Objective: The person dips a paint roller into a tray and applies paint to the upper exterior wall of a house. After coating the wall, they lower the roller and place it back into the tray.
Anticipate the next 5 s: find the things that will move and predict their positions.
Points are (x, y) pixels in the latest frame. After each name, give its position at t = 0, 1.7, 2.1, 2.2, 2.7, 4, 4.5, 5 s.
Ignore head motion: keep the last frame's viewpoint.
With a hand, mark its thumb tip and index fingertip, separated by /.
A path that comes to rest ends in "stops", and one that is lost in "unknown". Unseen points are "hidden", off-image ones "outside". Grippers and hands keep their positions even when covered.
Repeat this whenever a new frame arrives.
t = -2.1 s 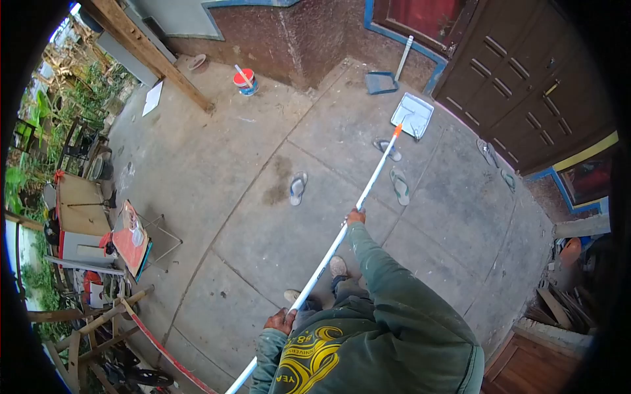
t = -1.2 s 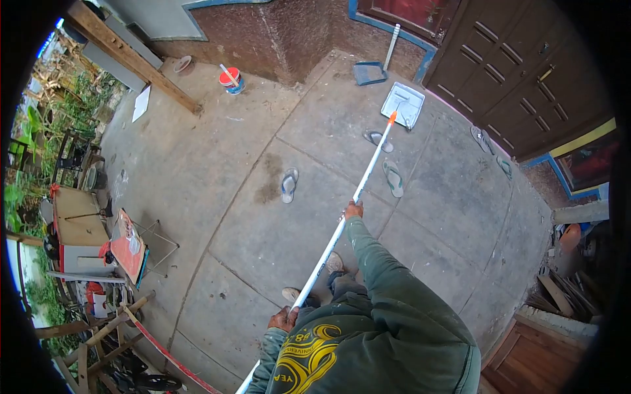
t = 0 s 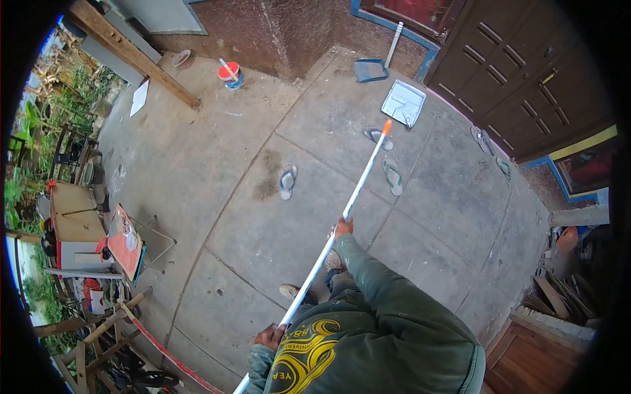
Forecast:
paint roller on long white pole: (345, 216) hidden outside outside hidden hidden hidden hidden

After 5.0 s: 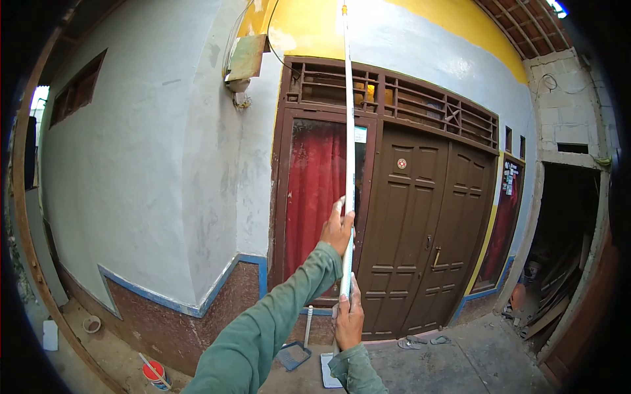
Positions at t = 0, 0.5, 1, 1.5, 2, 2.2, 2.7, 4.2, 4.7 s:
paint roller on long white pole: (350, 158) (346, 162) (342, 180) (342, 164) (339, 194) (339, 206) (338, 227) hidden hidden
left hand: (352, 212)/(345, 198) (348, 218)/(340, 203) (343, 245)/(337, 232) (344, 217)/(339, 206) (339, 270)/(334, 256) (336, 287)/(332, 273) (333, 322)/(330, 310) unknown
right hand: (344, 297)/(352, 279) (340, 296)/(349, 279) (335, 317)/(342, 302) (337, 295)/(346, 277) (331, 337)/(338, 323) (329, 350)/(334, 338) (323, 379)/(325, 374) unknown

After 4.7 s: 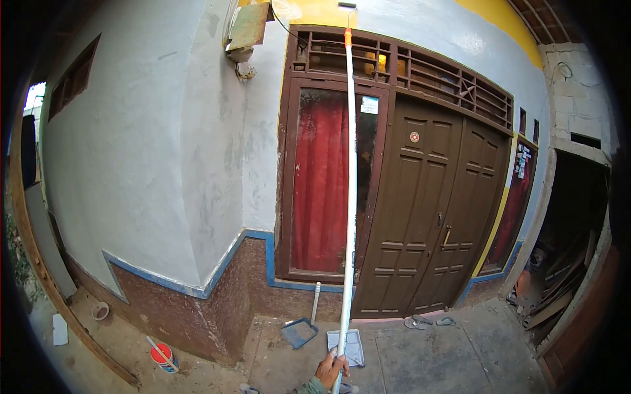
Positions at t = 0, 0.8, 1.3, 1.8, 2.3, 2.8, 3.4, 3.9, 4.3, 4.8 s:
paint roller on long white pole: hidden (376, 175) (398, 133) (399, 129) (395, 154) (395, 148) (387, 147) (395, 146) (396, 159) (389, 190)

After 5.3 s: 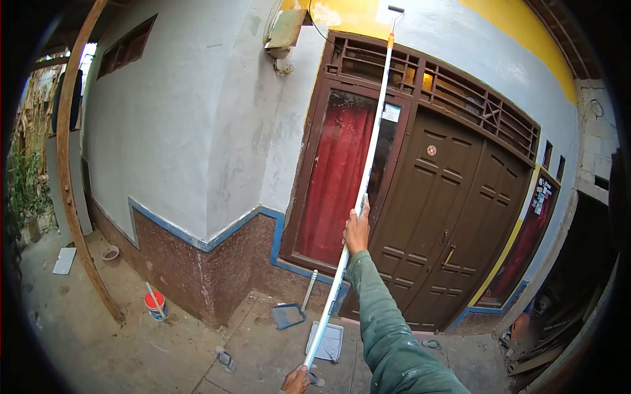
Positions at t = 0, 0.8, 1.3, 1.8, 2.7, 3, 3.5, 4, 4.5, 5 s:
paint roller on long white pole: (360, 202) (348, 229) (354, 226) (361, 221) (408, 143) (409, 144) (402, 165) (399, 180) (387, 199) (377, 195)
left hand: (301, 365)/(308, 371) (289, 393)/outside unknown
right hand: (354, 212)/(366, 197) (337, 255)/(350, 240) unknown

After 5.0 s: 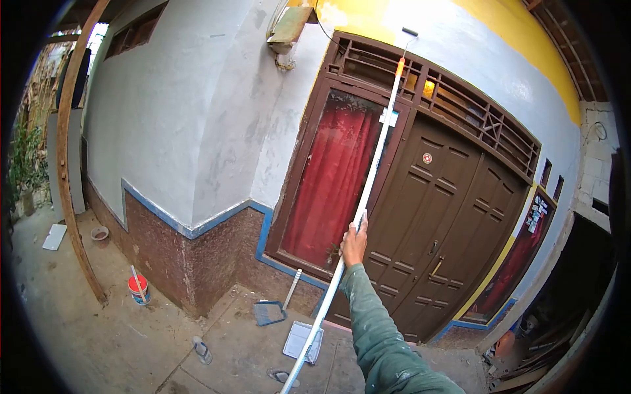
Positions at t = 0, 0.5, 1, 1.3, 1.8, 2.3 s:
paint roller on long white pole: (361, 194) (351, 188) (339, 182) (336, 181) (320, 196) (312, 216)

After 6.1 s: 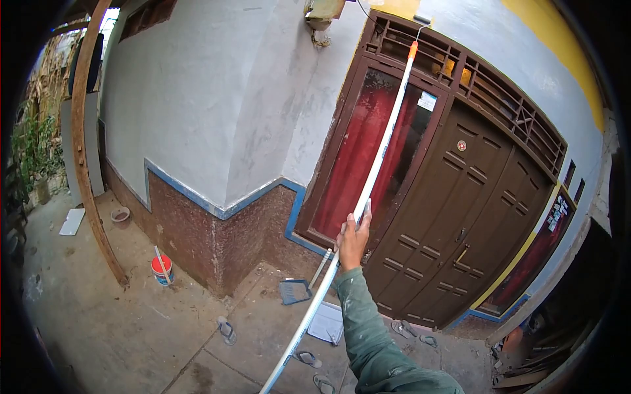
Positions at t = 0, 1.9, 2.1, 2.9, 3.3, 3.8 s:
paint roller on long white pole: hidden hidden (371, 220) (378, 207) (388, 186) (375, 216)

